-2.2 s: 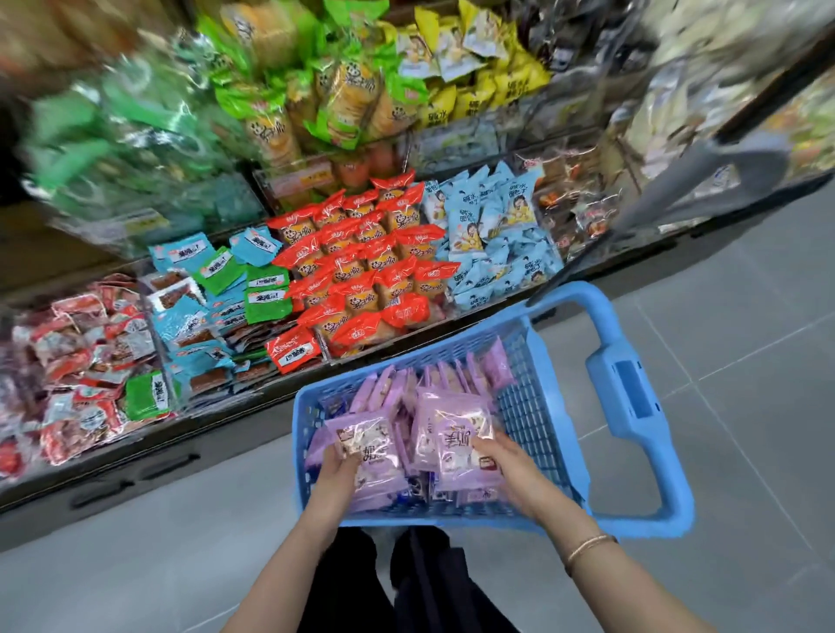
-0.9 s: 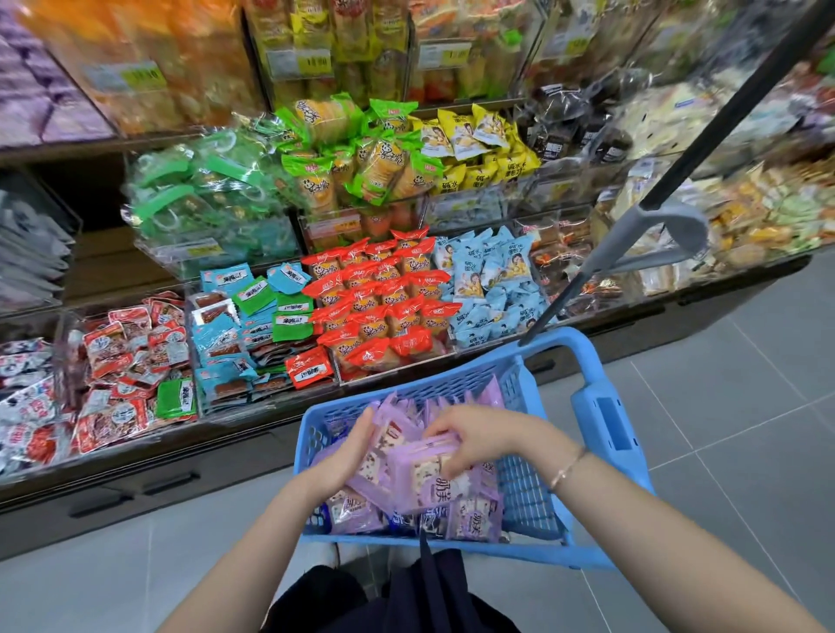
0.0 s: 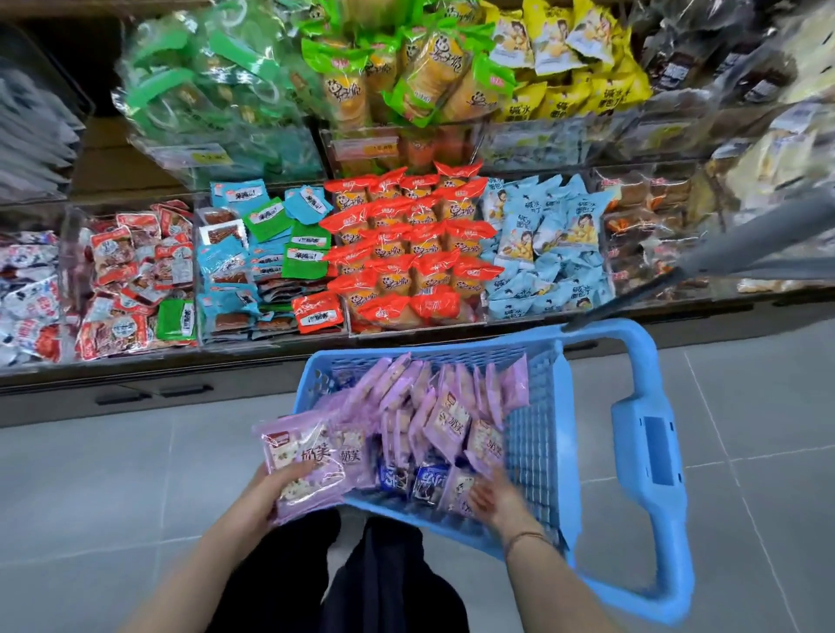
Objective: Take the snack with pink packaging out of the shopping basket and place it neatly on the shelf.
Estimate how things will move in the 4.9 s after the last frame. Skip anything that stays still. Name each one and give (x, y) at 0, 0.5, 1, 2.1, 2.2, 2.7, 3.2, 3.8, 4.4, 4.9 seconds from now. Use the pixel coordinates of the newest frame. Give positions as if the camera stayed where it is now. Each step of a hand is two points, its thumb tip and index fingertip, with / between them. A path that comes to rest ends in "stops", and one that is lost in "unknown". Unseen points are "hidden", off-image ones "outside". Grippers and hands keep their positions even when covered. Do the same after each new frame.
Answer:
bunch of pink snack packets: (311, 486) (293, 490) (176, 462) outside outside outside outside outside outside outside
pink snack packet: (301, 458) (280, 462) (121, 456) outside outside outside outside outside outside outside
pink snack packet: (485, 446) (487, 443) (419, 441) (30, 199) (13, 154) outside outside outside stops
left hand: (316, 472)/(320, 451) (298, 476)/(297, 456) (144, 469)/(183, 438) outside outside outside outside outside outside outside
right hand: (479, 466)/(476, 467) (480, 455)/(481, 449) (429, 450)/(424, 445) (31, 206)/(82, 204) (19, 164)/(57, 167) outside outside outside outside outside

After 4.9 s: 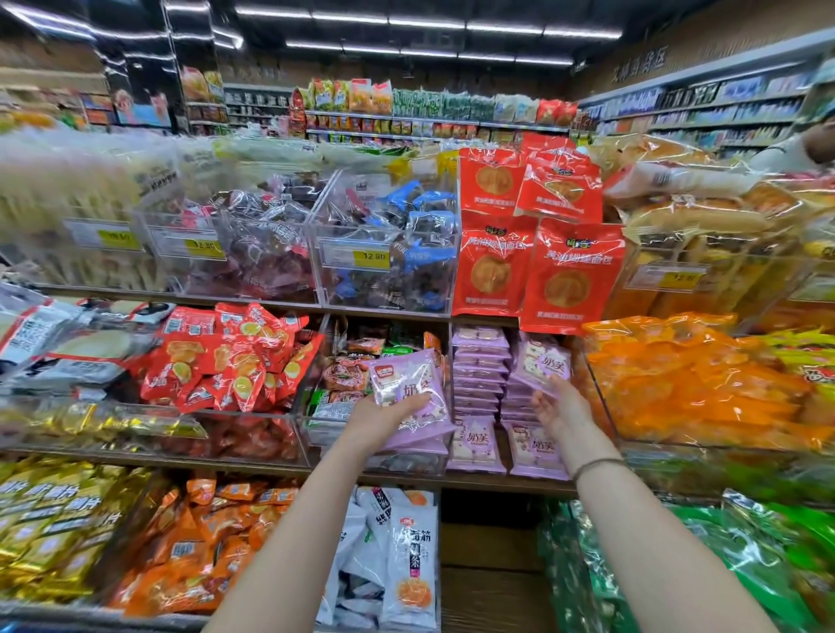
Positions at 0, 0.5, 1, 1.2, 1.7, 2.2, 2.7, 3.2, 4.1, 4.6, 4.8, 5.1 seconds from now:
bunch of pink snack packets: (415, 420) (416, 419) (413, 421) (406, 412) (412, 406) (412, 407) (468, 412) (540, 443) stops
pink snack packet: (541, 364) (539, 347) (543, 346) (543, 346) (543, 346) (543, 346) (543, 346) (543, 346) (543, 346) (543, 346) (543, 346) hidden
pink snack packet: (408, 393) (411, 392) (409, 388) (437, 385) (484, 372) (474, 427) (476, 432) stops
left hand: (431, 391)/(385, 398) (428, 395)/(403, 401) (429, 381)/(394, 394) (407, 365)/(390, 392) (408, 382)/(392, 396) (410, 383)/(387, 387) (455, 387)/(449, 392) (452, 420)/(431, 434) (450, 421)/(431, 425) outside outside outside
right hand: (542, 378)/(538, 378) (550, 350)/(547, 352) (425, 407)/(434, 408) (460, 398)/(454, 405) (502, 382)/(497, 384) (500, 440)/(496, 458) (488, 434)/(482, 433) (558, 464)/(550, 467) (538, 480)/(530, 480) outside outside outside

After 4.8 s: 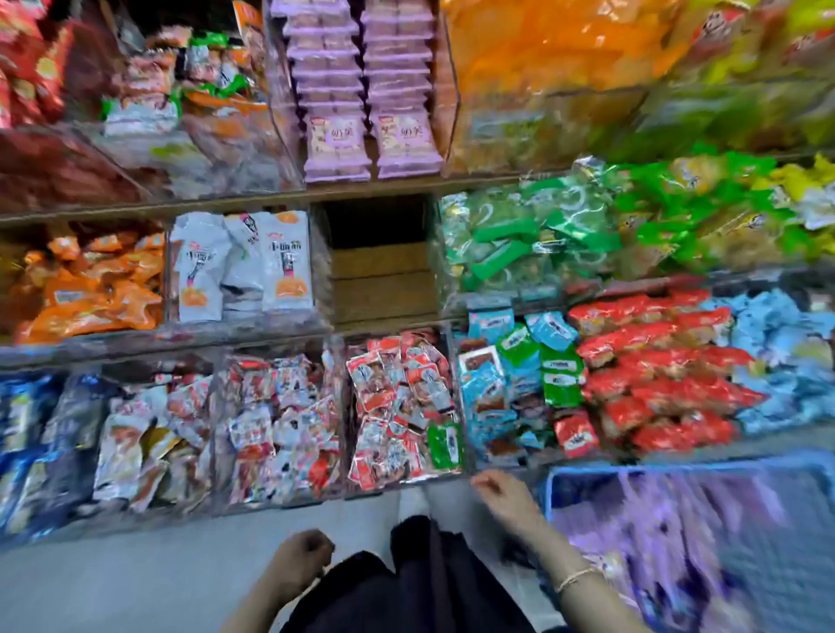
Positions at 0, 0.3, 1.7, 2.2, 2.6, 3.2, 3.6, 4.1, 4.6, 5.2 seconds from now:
pink snack packet: hidden hidden (711, 540) (700, 543) (691, 538) (565, 560) (567, 563) (555, 591) (611, 590) (624, 628)
pink snack packet: hidden hidden hidden hidden hidden hidden (639, 510) (638, 492) (660, 583) (622, 586)
left hand: (319, 558)/(318, 574) (314, 607)/(310, 626) (587, 632)/(565, 594) (594, 619)/(568, 586) (646, 574)/(623, 569) (569, 569)/(555, 549) (570, 569)/(558, 552) (554, 597)/(545, 576) (592, 547)/(614, 559) (645, 596)/(597, 579)
right hand: (480, 492)/(474, 494) (524, 622)/outside (719, 566)/(730, 590) (699, 553)/(700, 562) (700, 555)/(716, 559) (634, 517)/(605, 492) (643, 521)/(624, 502) (645, 491)/(635, 478) (663, 548)/(659, 547) (645, 602)/(617, 543)

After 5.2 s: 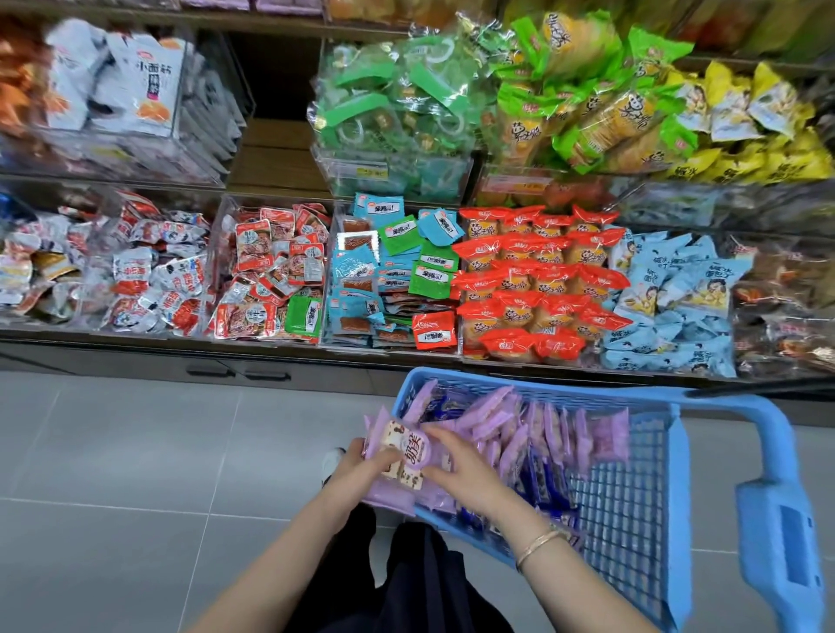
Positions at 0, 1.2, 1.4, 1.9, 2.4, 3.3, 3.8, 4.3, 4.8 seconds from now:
pink snack packet: (385, 483) (350, 467) (360, 462) (351, 481) (368, 478) (342, 496) (341, 472) (176, 428) (58, 337)
pink snack packet: (403, 453) (337, 439) (348, 433) (340, 451) (362, 448) hidden hidden hidden hidden
pink snack packet: hidden (476, 411) (472, 426) (463, 449) (442, 435) (337, 460) (323, 440) (123, 397) outside
pink snack packet: hidden hidden hidden hidden hidden (458, 466) (469, 468) (364, 439) (253, 309)
left hand: (404, 454)/(390, 448) (350, 447)/(343, 440) (361, 440)/(356, 432) (355, 458)/(351, 449) (365, 443)/(361, 444) (351, 474)/(336, 465) (339, 447)/(339, 448) (173, 407)/(183, 402) (24, 313)/(85, 315)
right hand: (418, 470)/(421, 423) (486, 433)/(497, 406) (489, 474)/(472, 429) (472, 461)/(488, 449) (447, 442)/(458, 428) (459, 460)/(454, 476) (481, 472)/(475, 478) (376, 452)/(368, 447) (266, 319)/(262, 313)

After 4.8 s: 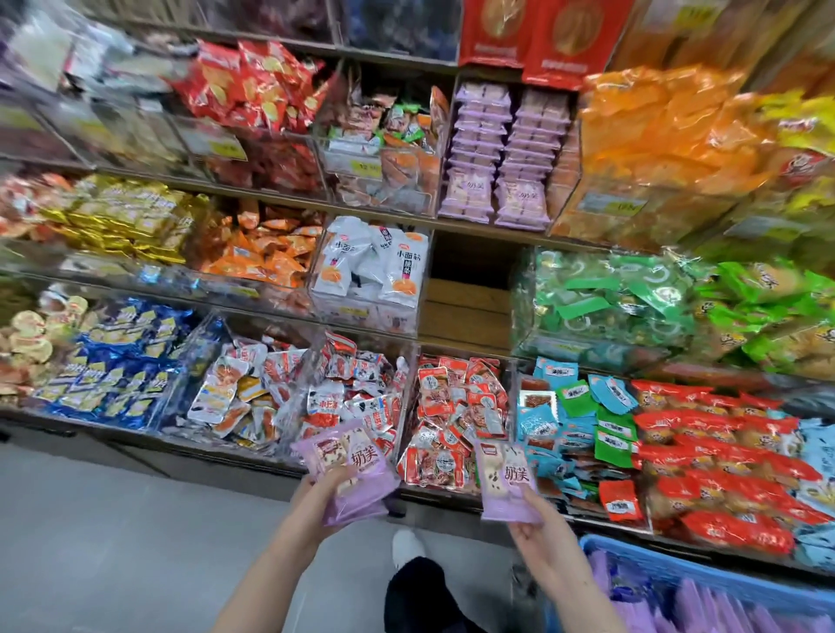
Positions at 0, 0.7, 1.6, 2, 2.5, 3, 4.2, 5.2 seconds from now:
pink snack packet: (355, 496) (365, 304) (400, 256) (402, 254) (421, 186) (443, 189) (441, 176) (475, 153)
pink snack packet: hidden hidden hidden (395, 237) (419, 169) (441, 176) (474, 141) hidden
pink snack packet: (346, 466) (344, 289) (401, 246) (465, 232) (527, 194) (529, 180) stops
pink snack packet: (505, 479) (489, 213) (473, 175) (473, 175) (473, 175) (473, 175) hidden hidden
left hand: (357, 477)/(354, 468) (362, 287)/(357, 290) (407, 233)/(408, 245) (409, 233)/(404, 239) (434, 177)/(420, 167) (458, 169)/(449, 171) (436, 170)/(437, 161) (478, 182)/(494, 142)
right hand: (516, 491)/(508, 482) (499, 224)/(498, 217) (413, 238)/(415, 246) (476, 222)/(465, 232) (536, 189)/(534, 198) (468, 188)/(461, 198) (478, 169)/(472, 173) (510, 212)/(523, 152)

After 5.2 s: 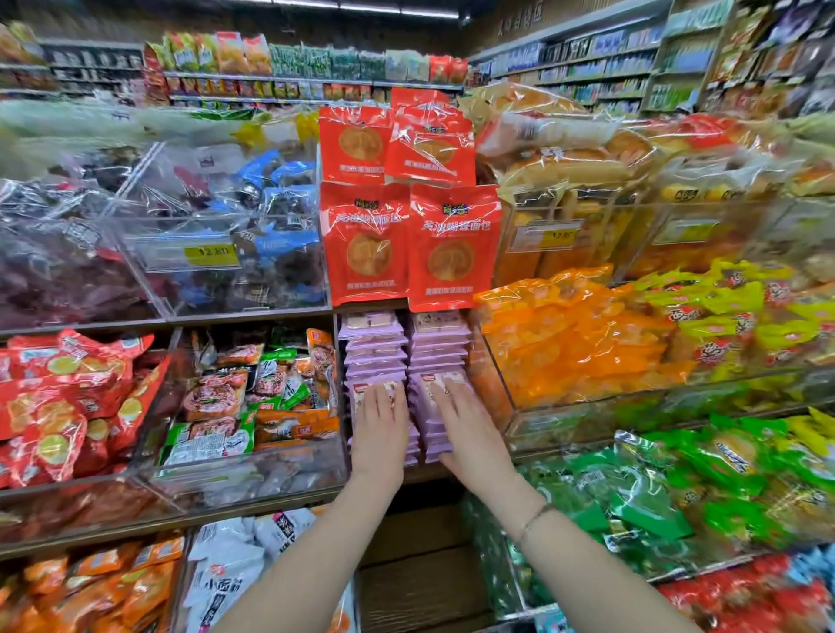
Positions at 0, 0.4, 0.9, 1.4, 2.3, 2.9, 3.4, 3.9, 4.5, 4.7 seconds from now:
left hand: (390, 425)/(394, 376) (382, 425)/(396, 376) (431, 498)/(409, 466) outside outside outside outside outside outside outside
right hand: (439, 448)/(432, 380) (444, 432)/(429, 379) (453, 472)/(460, 425) outside outside outside outside outside outside outside

